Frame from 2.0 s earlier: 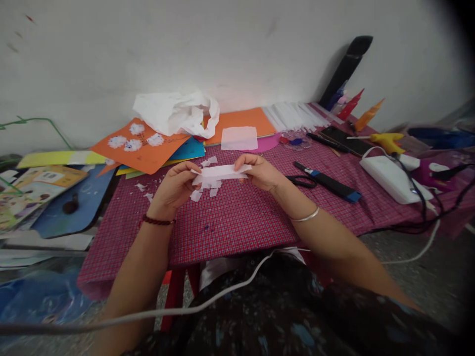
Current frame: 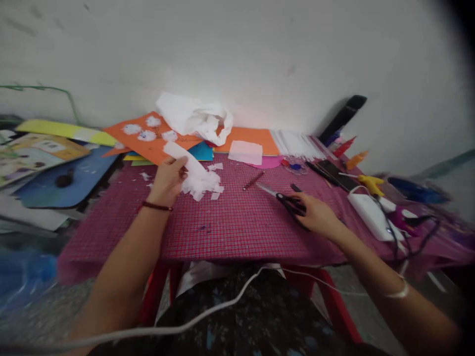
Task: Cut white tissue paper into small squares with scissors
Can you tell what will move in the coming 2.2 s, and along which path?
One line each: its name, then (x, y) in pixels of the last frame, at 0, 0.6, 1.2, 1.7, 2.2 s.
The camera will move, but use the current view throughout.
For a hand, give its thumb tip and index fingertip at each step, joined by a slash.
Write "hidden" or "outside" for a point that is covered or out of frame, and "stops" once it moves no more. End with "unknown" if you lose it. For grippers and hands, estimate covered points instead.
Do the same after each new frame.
white tissue paper piece: (185, 158) (178, 160) (188, 160) (190, 160) (194, 162)
black-handled scissors: (284, 200) (222, 188) (227, 184) stops
left hand: (188, 158)/(181, 160) (180, 158)/(173, 160) (187, 160)/(182, 160) (186, 160)/(181, 161) (194, 164)/(191, 161)
right hand: (291, 211)/(286, 196) (236, 197)/(226, 197) stops

